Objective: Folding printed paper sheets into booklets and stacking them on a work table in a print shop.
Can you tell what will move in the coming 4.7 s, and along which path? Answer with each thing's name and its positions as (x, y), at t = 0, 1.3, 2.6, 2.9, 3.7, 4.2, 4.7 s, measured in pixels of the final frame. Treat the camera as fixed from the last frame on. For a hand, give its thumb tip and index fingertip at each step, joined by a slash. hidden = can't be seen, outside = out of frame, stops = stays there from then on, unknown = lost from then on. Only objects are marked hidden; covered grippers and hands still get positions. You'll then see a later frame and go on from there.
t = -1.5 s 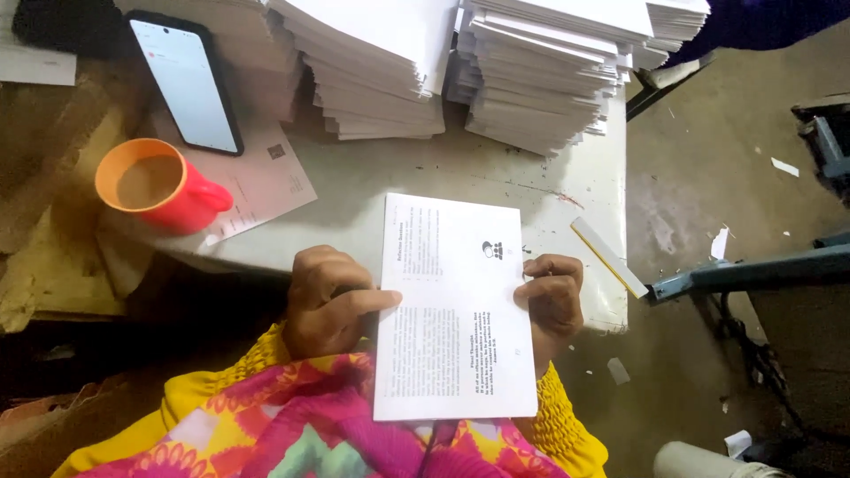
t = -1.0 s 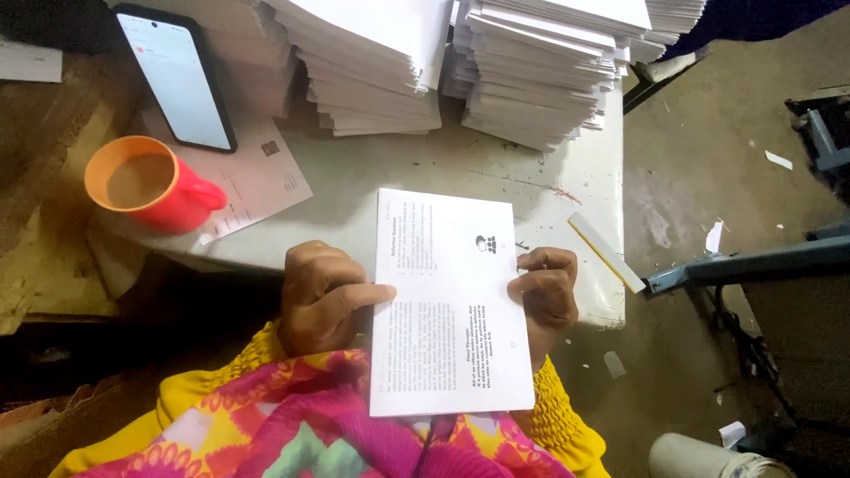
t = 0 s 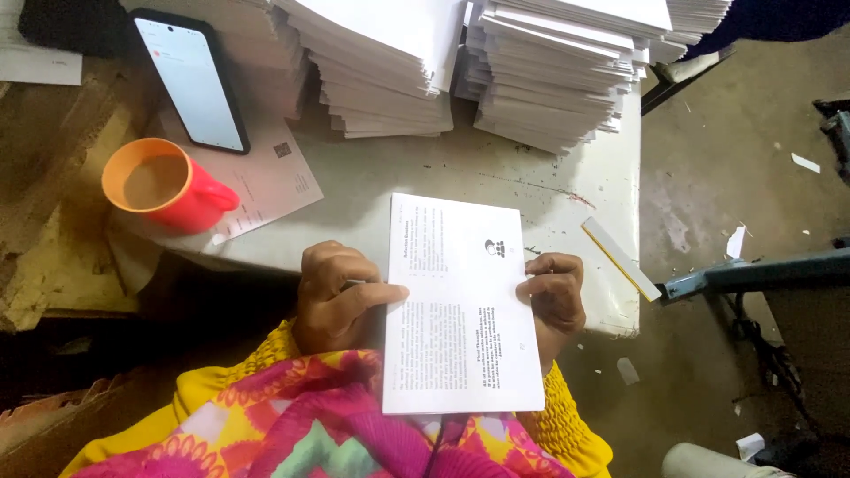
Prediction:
white printed booklet: (461, 305) (457, 269) (458, 269) (458, 269) (492, 205) (479, 227) (454, 166)
left hand: (408, 312)/(405, 301) (412, 264)/(409, 260) (410, 262)/(409, 259) (407, 262)/(407, 259) (399, 213)/(404, 202) (407, 233)/(424, 206) (388, 178)/(391, 151)
right hand: (502, 297)/(519, 297) (496, 250)/(500, 261) (497, 248)/(501, 261) (495, 249)/(501, 262) (497, 251)/(524, 221) (473, 255)/(507, 223) (469, 244)/(469, 246)

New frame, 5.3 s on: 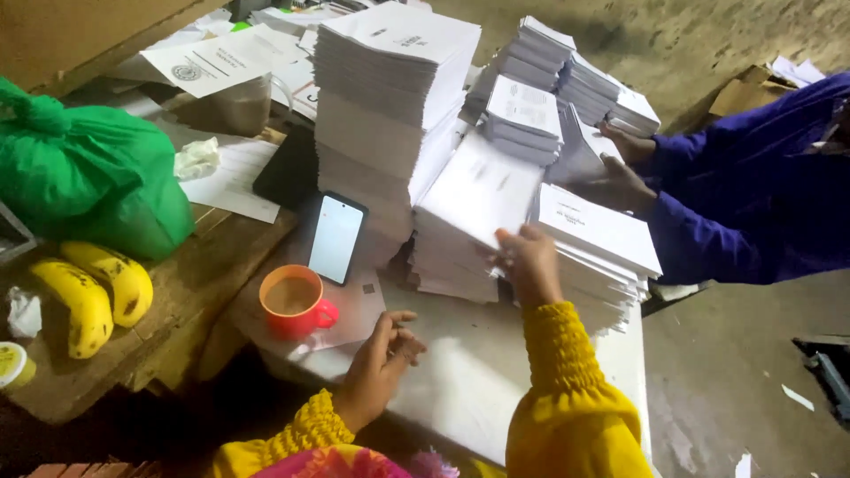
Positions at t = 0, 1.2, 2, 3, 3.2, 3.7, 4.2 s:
white printed booklet: (482, 189) (469, 213) stops
folded title sheet: (598, 228) (591, 221) (516, 364) (536, 366) (534, 366) (525, 366) (526, 370)
left hand: (417, 341)/(414, 322) (428, 361)/(430, 341) (503, 386)/(505, 362) (504, 387)/(480, 362) (480, 373)/(491, 365) (473, 376)/(486, 369) (475, 386)/(486, 368)
right hand: (498, 237)/(522, 232) (646, 251)/(647, 262) (498, 453)/(508, 410) (525, 403)/(539, 384) (529, 403)/(545, 383) (527, 403)/(538, 381) (528, 407)/(537, 383)

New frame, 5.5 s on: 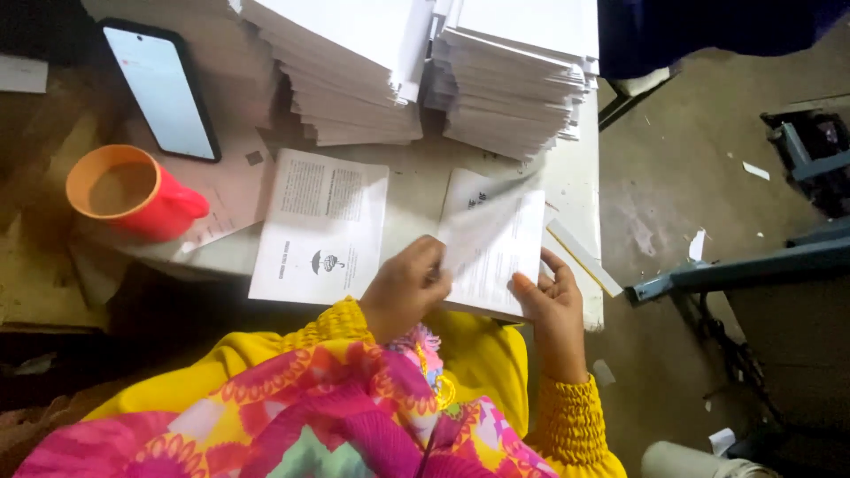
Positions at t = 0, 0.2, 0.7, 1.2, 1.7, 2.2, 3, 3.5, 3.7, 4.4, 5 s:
folded title sheet: (491, 246) (466, 222) (449, 217) (476, 224) (494, 233) (489, 228) (496, 229) (497, 229) (497, 227) (498, 230) (488, 224)
left hand: (453, 273)/(445, 271) (422, 260)/(401, 244) (390, 264)/(363, 220) (415, 264)/(418, 228) (465, 289)/(473, 276) (452, 277)/(467, 244) (447, 277)/(472, 248) (449, 282)/(473, 250) (448, 282)/(473, 250) (456, 305)/(484, 292) (467, 317)/(461, 317)
right hand: (515, 277)/(540, 251) (524, 269)/(554, 234) (447, 224)/(434, 200) (450, 326)/(429, 301) (493, 270)/(528, 232) (490, 265)/(513, 236) (499, 287)/(539, 235) (497, 287)/(539, 238) (496, 288)/(538, 238) (499, 289)/(537, 240) (452, 274)/(429, 248)

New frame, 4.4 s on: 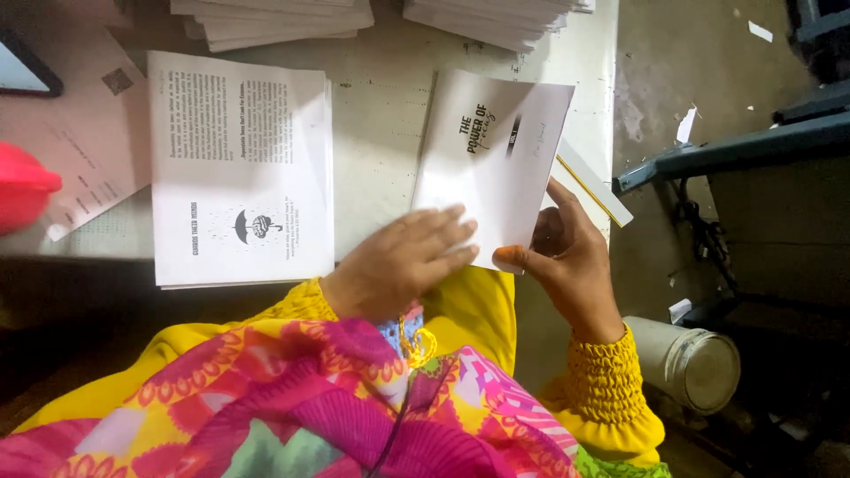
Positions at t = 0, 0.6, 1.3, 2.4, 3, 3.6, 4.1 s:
folded title sheet: (491, 170) (480, 166) (463, 173) (478, 171) (465, 176) (461, 165) (474, 153)
flat folding stick: (594, 183) (594, 183) (594, 183) (586, 161) (436, 150) (458, 132) (437, 163)
left hand: (442, 269)/(476, 252) (457, 284)/(449, 281) (463, 283)/(462, 264) (446, 294)/(456, 271) (447, 278)/(451, 252) (448, 274)/(448, 263) (421, 137)/(423, 145)
right hand: (495, 249)/(541, 179) (436, 240)/(403, 210) (470, 142)/(414, 125) (582, 176)/(599, 169) (451, 156)/(441, 147) (455, 127)/(443, 114) (443, 176)/(420, 164)

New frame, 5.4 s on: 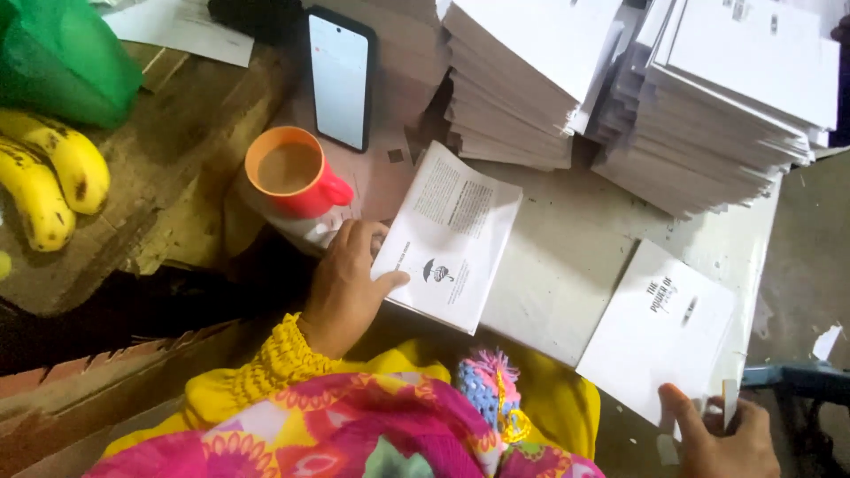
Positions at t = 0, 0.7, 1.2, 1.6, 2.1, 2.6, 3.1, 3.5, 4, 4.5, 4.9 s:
folded title sheet: (657, 332) (684, 339) (646, 329) (615, 310) (590, 289) (494, 257) (493, 258) (490, 259) (545, 268) (557, 287) (559, 287)
folded pages with umbrella picture: (445, 239) (482, 260) (531, 278) (565, 297) hidden hidden hidden hidden (528, 268) (543, 286) (541, 286)
folded pages with printed text: hidden (439, 231) (439, 231) (439, 231) (439, 231) (439, 231) (436, 241) (442, 254) (508, 267) (526, 272) (522, 272)
flat folding stick: (729, 402) (765, 445) (738, 434) (698, 403) (657, 378) (562, 300) (543, 310) (547, 312) (552, 313) stops
left hand: (404, 280)/(387, 237) (415, 281)/(409, 266) (471, 305)/(462, 283) (527, 312)/(517, 296) (494, 316)/(487, 287) (385, 286)/(375, 256) (401, 298)/(399, 254) (408, 318)/(412, 280) (501, 371)/(518, 291) (510, 347)/(541, 315) (513, 351)/(517, 264)
right hand: (667, 387)/(713, 411) (681, 412)/(718, 402) (654, 401)/(688, 392) (621, 383)/(658, 373) (585, 360)/(602, 352) (509, 311)/(520, 295) (504, 311)/(520, 295) (511, 312)/(532, 301) (538, 314)/(521, 287) (534, 335)/(533, 314) (534, 338)/(569, 287)

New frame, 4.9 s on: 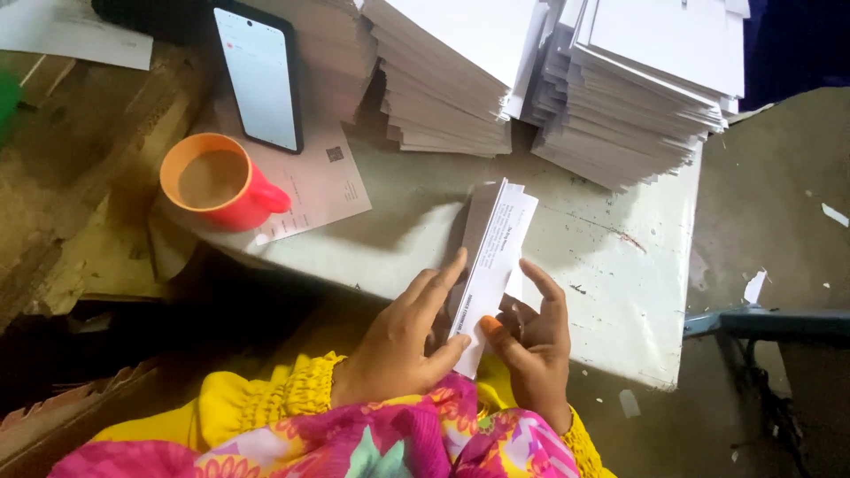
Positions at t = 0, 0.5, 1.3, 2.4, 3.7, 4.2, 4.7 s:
folded title sheet: (509, 272) (510, 273) (511, 265) (535, 287) (626, 312) (567, 295) (558, 291)
folded pages with printed text: (475, 259) (471, 256) (435, 265) hidden hidden hidden hidden
flat folding stick: (509, 303) (508, 309) (493, 304) hidden hidden (537, 386) (560, 374)
left hand: (470, 341)/(465, 255) (461, 320)/(467, 270) (419, 297)/(435, 272) (498, 288)/(477, 241) (474, 312)/(459, 292) (491, 346)/(491, 299) (476, 320)/(472, 278)
right hand: (491, 325)/(519, 270) (467, 317)/(472, 289) (473, 319)/(488, 288) (556, 313)/(571, 270) (619, 356)/(659, 317) (520, 365)/(531, 334) (544, 360)/(557, 317)

